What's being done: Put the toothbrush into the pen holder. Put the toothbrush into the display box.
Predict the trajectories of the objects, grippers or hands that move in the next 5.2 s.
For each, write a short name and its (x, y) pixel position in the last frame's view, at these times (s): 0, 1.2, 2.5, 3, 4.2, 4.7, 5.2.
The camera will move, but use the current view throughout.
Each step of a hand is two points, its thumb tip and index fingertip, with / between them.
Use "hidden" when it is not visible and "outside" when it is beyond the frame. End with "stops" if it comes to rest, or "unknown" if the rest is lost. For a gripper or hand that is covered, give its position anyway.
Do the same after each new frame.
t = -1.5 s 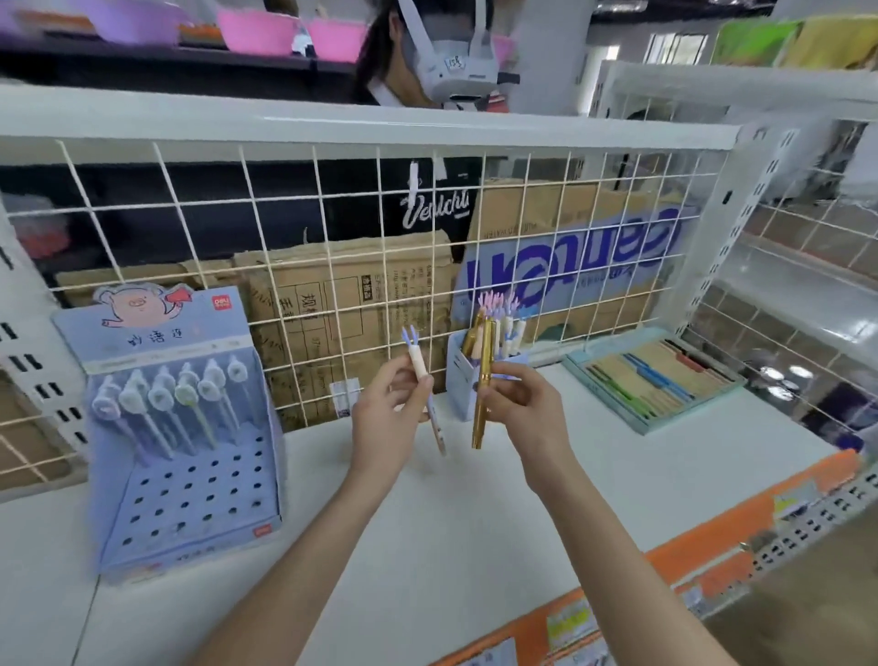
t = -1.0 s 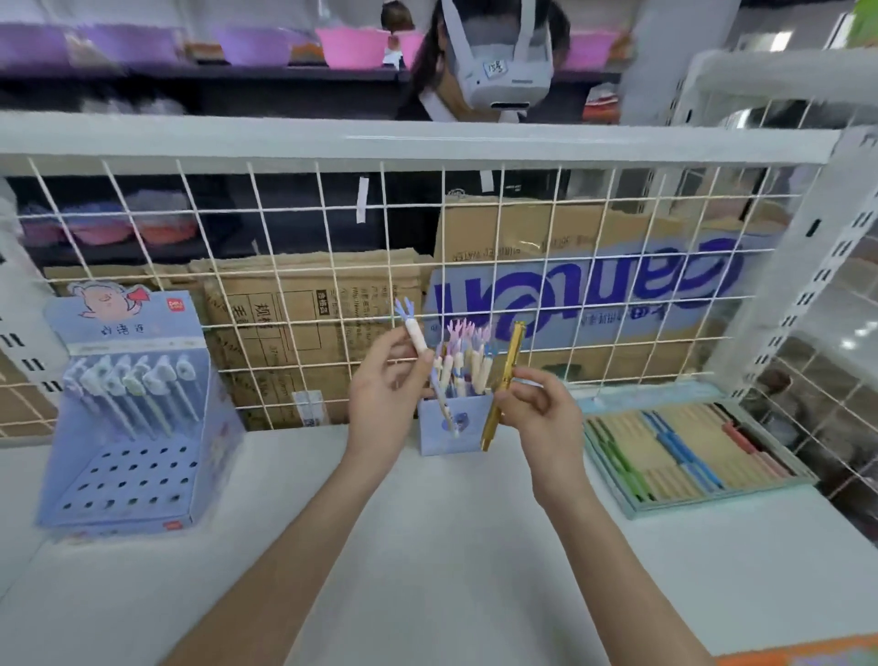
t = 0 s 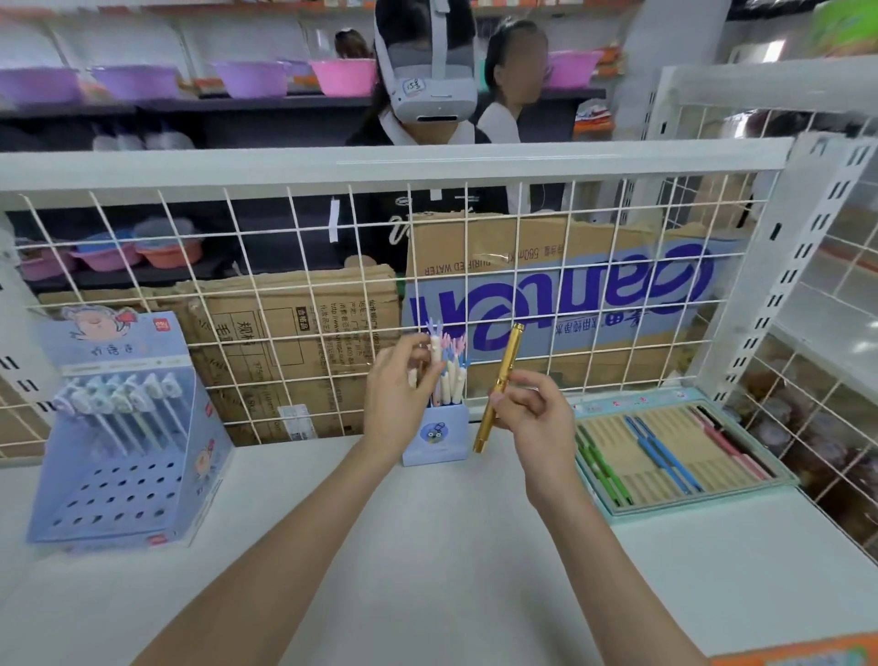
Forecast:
gold pen: (499, 387) (437, 335) (400, 345) (396, 367) hidden hidden hidden
left hand: (445, 362)/(432, 337) (405, 446)/(405, 407) (385, 451)/(405, 410) (392, 470)/(405, 410) (249, 567)/(224, 515) outside outside
right hand: (493, 398)/(504, 374) (433, 341)/(473, 260) (401, 333)/(390, 294) (407, 337)/(388, 325) (288, 509)/(264, 462) outside outside

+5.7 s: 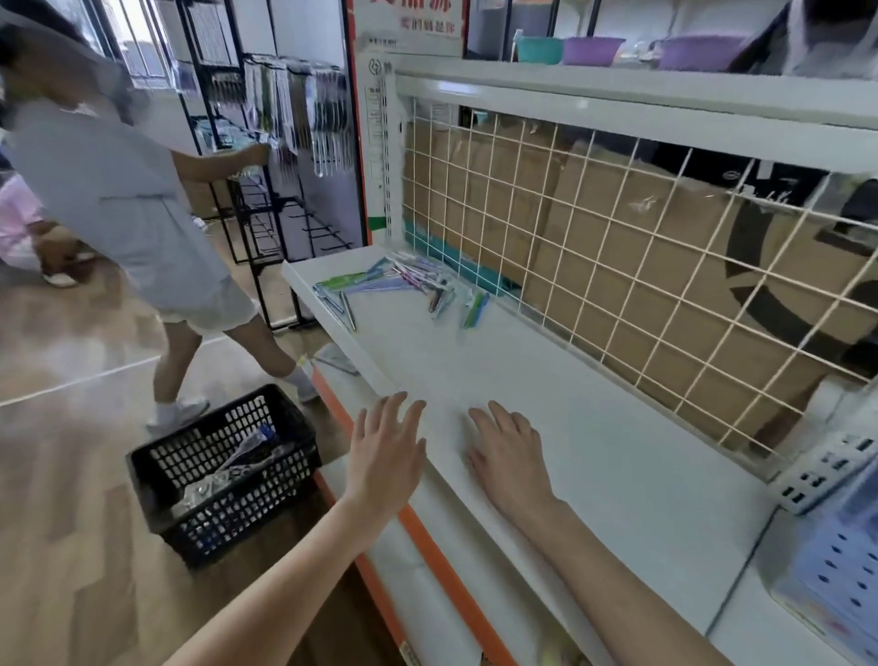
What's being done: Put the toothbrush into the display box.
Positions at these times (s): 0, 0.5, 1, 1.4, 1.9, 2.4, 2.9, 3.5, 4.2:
pale green toothbrush-shaped pen: hidden hidden (467, 319) (467, 319) (467, 319) (458, 315) (462, 321) (571, 388) (807, 636)
pale green toothbrush-shaped pen: hidden hidden (469, 308) (469, 308) (462, 307) (462, 315) (470, 317) (578, 401) outside
left hand: (417, 456)/(417, 411) (425, 360)/(431, 329) (438, 334)/(441, 317) (439, 314)/(440, 314) (422, 313)/(418, 309) (417, 307)/(419, 301) (423, 314)/(420, 301) (513, 385)/(523, 353) outside
right hand: (473, 437)/(470, 399) (453, 339)/(453, 319) (450, 324)/(452, 313) (463, 323)/(465, 312) (456, 328)/(458, 315) (461, 324)/(473, 314) (449, 330)/(449, 323) (549, 406)/(562, 393) outside

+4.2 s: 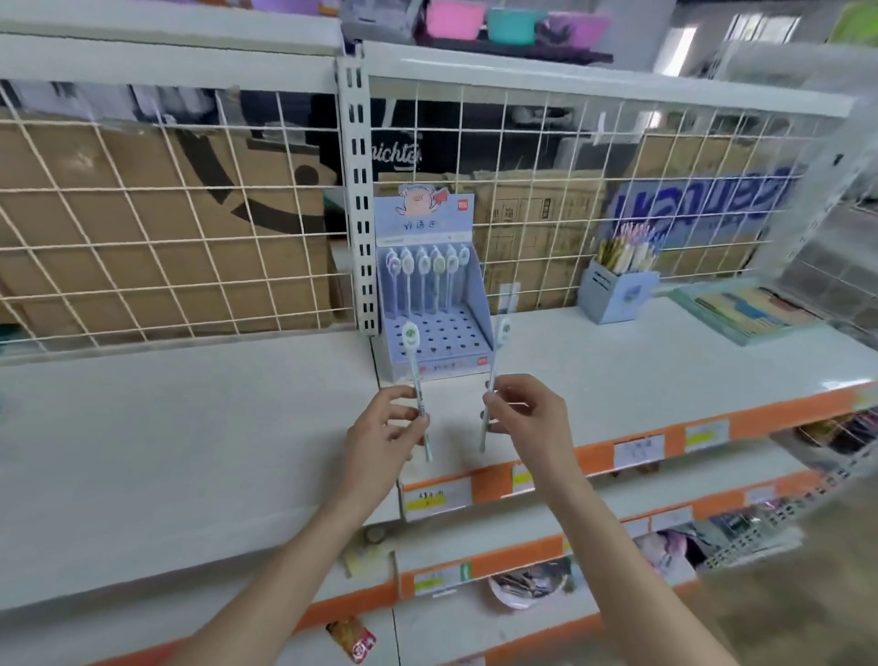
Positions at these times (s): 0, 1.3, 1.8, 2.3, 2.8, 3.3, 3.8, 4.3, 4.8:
pale green toothbrush-shaped pen: (417, 389) (417, 303) (417, 300) (420, 301) (419, 299) (418, 298) (418, 299) (415, 283) (402, 288)
pale green toothbrush-shaped pen: (492, 380) (465, 276) (464, 277) (468, 277) (469, 275) (467, 280) (467, 277) stops
left hand: (427, 414)/(419, 395) (439, 310)/(433, 289) (438, 310)/(431, 292) (438, 312)/(432, 292) (436, 310)/(430, 292) (435, 312)/(429, 290) (431, 318)/(427, 297) (407, 328)/(404, 310) (410, 366)/(414, 352)
right hand: (487, 398)/(487, 391) (464, 278)/(466, 277) (464, 279)/(470, 271) (470, 276)/(475, 235) (473, 260)/(472, 248) (470, 266)/(471, 253) (447, 254)/(446, 234) (418, 249)/(414, 229) (399, 263)/(398, 249)

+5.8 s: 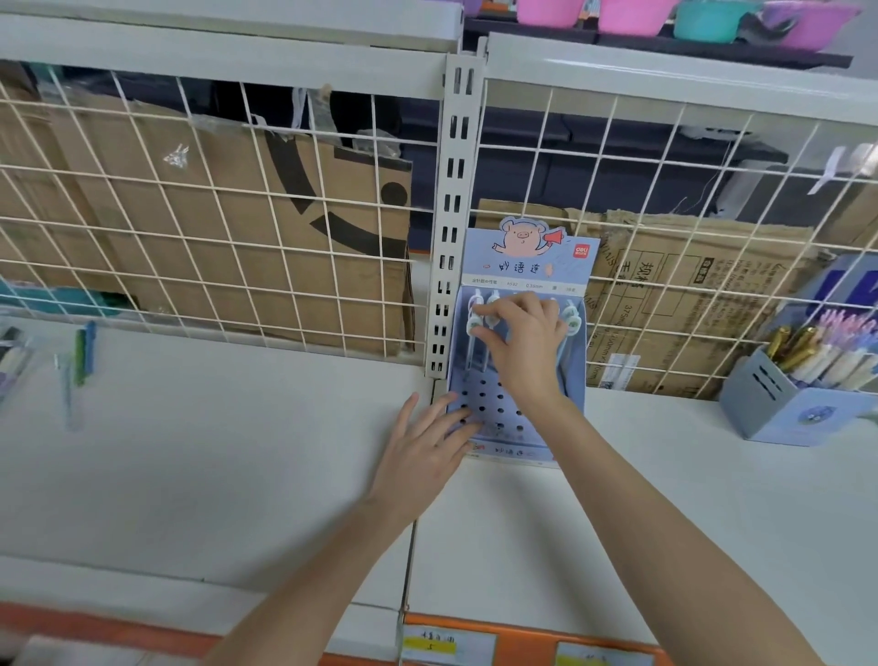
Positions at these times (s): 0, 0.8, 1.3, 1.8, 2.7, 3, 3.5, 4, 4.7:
pale blue toothbrush-shaped pen: hidden hidden hidden (5, 354) (72, 329) (225, 322) (437, 341) (466, 363) (460, 364)
pale green toothbrush-shaped pen: (66, 389) (66, 389) (66, 389) (51, 371) (158, 334) (282, 323) (521, 318) (510, 335) (495, 341)
left hand: (460, 439)/(469, 421) (131, 477)/(125, 449) outside outside (80, 356)/(73, 355) (233, 354)/(225, 340) (440, 381)/(427, 363) (472, 394)/(464, 374) (469, 396)/(461, 374)
right hand: (475, 325)/(476, 308) (279, 395)/(245, 377) (71, 380)/(57, 373) (67, 385)/(60, 374) (158, 347)/(138, 341) (279, 333)/(269, 322) (512, 338)/(510, 320) (509, 348)/(512, 330) (496, 349)/(497, 335)

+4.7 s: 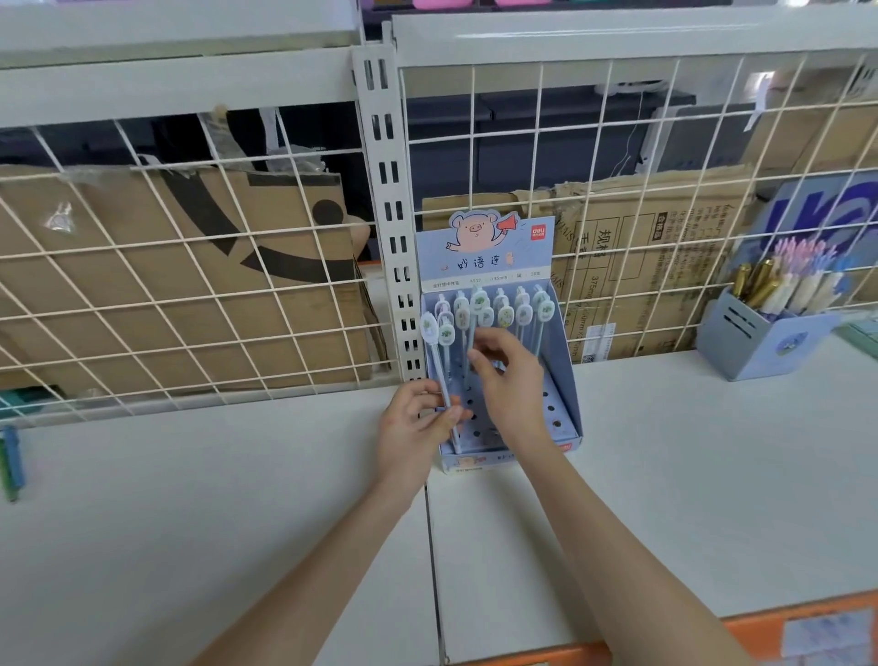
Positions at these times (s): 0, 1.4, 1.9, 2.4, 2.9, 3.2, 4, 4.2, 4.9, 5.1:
pale blue toothbrush-shaped pen: (440, 378) (450, 382) (507, 341) (496, 345) (488, 352) stops
left hand: (458, 410)/(444, 388) (463, 418)/(448, 394) (494, 431)/(489, 401) (498, 493)/(503, 452) (498, 485)/(504, 448) (497, 483)/(503, 447) (282, 422)/(298, 398) (118, 469)/(144, 443) outside outside
right hand: (473, 352)/(471, 337) (472, 380)/(469, 368) (503, 341)/(504, 327) (493, 336)/(494, 332) (490, 359)/(492, 354) (491, 359)/(492, 355) (362, 408)/(358, 378) (206, 459)/(194, 419) outside outside

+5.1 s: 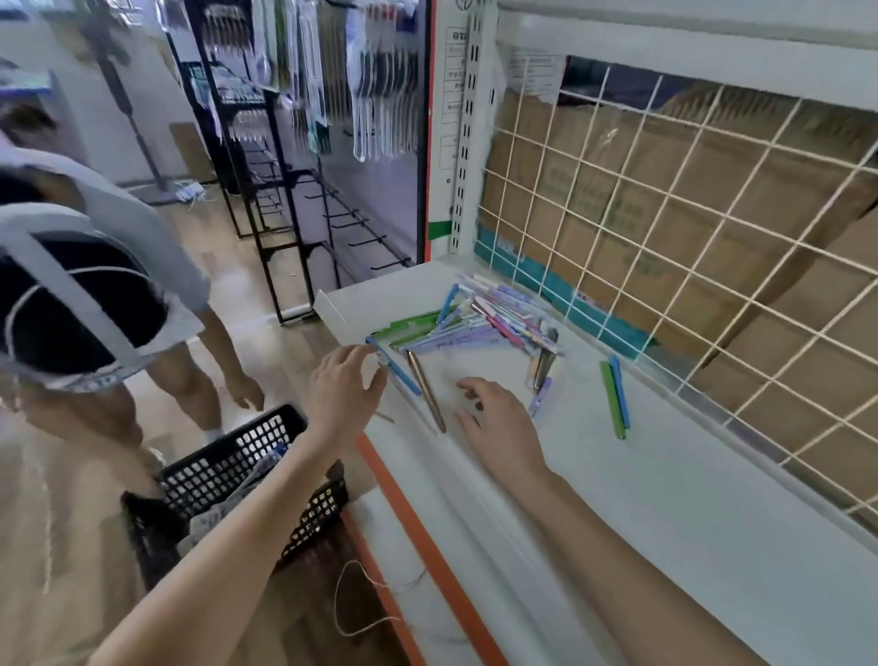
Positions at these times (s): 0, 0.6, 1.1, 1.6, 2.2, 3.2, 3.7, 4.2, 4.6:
pale grey toothbrush-shaped pen: hidden (397, 389) (438, 371) (724, 454) outside hidden hidden outside hidden
metallic bronze pen: (427, 391) (423, 382) (469, 375) (781, 479) outside hidden hidden hidden hidden
left hand: (382, 362)/(374, 343) (390, 359)/(379, 348) (439, 339)/(432, 317) (752, 413)/(753, 371) outside unknown
right hand: (458, 407)/(457, 380) (430, 399)/(433, 389) (483, 400)/(474, 390) (757, 519)/(767, 488) outside unknown

